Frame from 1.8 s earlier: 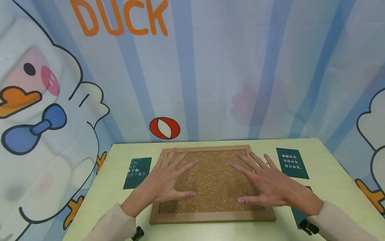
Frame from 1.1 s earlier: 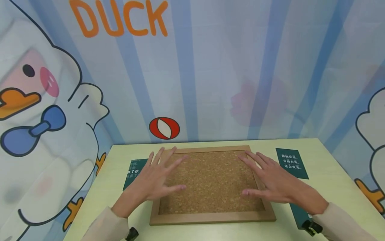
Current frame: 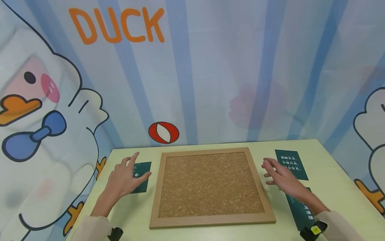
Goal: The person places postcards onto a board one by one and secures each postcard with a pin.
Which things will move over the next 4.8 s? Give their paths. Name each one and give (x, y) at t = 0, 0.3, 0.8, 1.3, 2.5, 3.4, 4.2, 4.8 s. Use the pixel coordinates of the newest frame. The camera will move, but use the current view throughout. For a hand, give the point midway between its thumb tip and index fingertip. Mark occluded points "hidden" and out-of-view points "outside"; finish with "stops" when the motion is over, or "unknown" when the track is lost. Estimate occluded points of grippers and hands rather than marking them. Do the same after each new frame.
dark green postcard with white and faded lettering: (138, 177) (138, 177) (138, 177) (138, 177) (138, 180) (141, 174) (160, 171) (171, 172)
left hand: (148, 160) (140, 165) (135, 170) (137, 172) (139, 171) (144, 166) (161, 162) (170, 163)
right hand: (256, 158) (258, 164) (256, 169) (255, 176) (254, 179) stops

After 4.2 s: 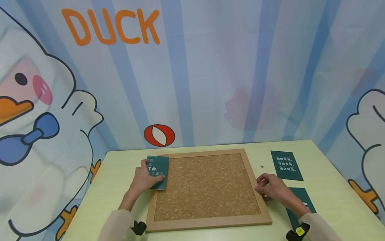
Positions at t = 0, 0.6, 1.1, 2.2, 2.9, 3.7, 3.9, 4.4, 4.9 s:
dark green postcard with white and faded lettering: (156, 173) (167, 174) (170, 174) stops
left hand: (157, 164) (166, 165) (169, 164) (172, 166) stops

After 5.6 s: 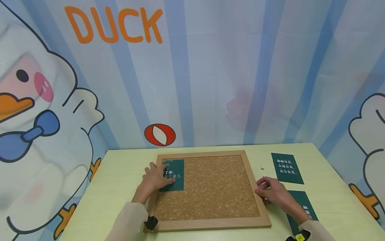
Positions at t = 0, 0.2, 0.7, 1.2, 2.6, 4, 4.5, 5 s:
small silver thumbtack: hidden hidden hidden hidden hidden hidden (242, 165) (221, 161)

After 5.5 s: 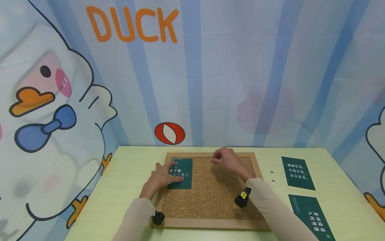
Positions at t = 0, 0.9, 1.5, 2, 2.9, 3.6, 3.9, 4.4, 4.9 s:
small silver thumbtack: (211, 161) (192, 160) (192, 161) (190, 161) hidden hidden hidden hidden (191, 161)
right hand: (210, 158) (193, 157) (191, 158) (190, 157) (193, 156) stops

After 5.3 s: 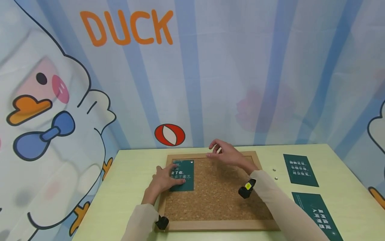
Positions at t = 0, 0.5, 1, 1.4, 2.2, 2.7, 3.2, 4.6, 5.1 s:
dark green postcard with three lines of white text: (301, 170) (301, 170) (301, 170) (301, 170) (301, 171) (302, 171) (300, 170) (299, 159) (277, 153)
right hand: (206, 150) (238, 148) (271, 150) (288, 159) (299, 170) (299, 170) (297, 164) (293, 152) (272, 147)

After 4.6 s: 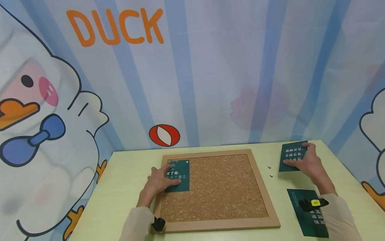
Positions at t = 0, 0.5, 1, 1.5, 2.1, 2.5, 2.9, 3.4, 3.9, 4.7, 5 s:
dark green postcard with three lines of white text: (294, 156) (271, 151) (249, 154) (228, 164) (213, 171) (208, 173) (206, 173) stops
right hand: (288, 149) (266, 144) (245, 147) (226, 156) (212, 162) (207, 164) (204, 164) (204, 165) (204, 166) stops

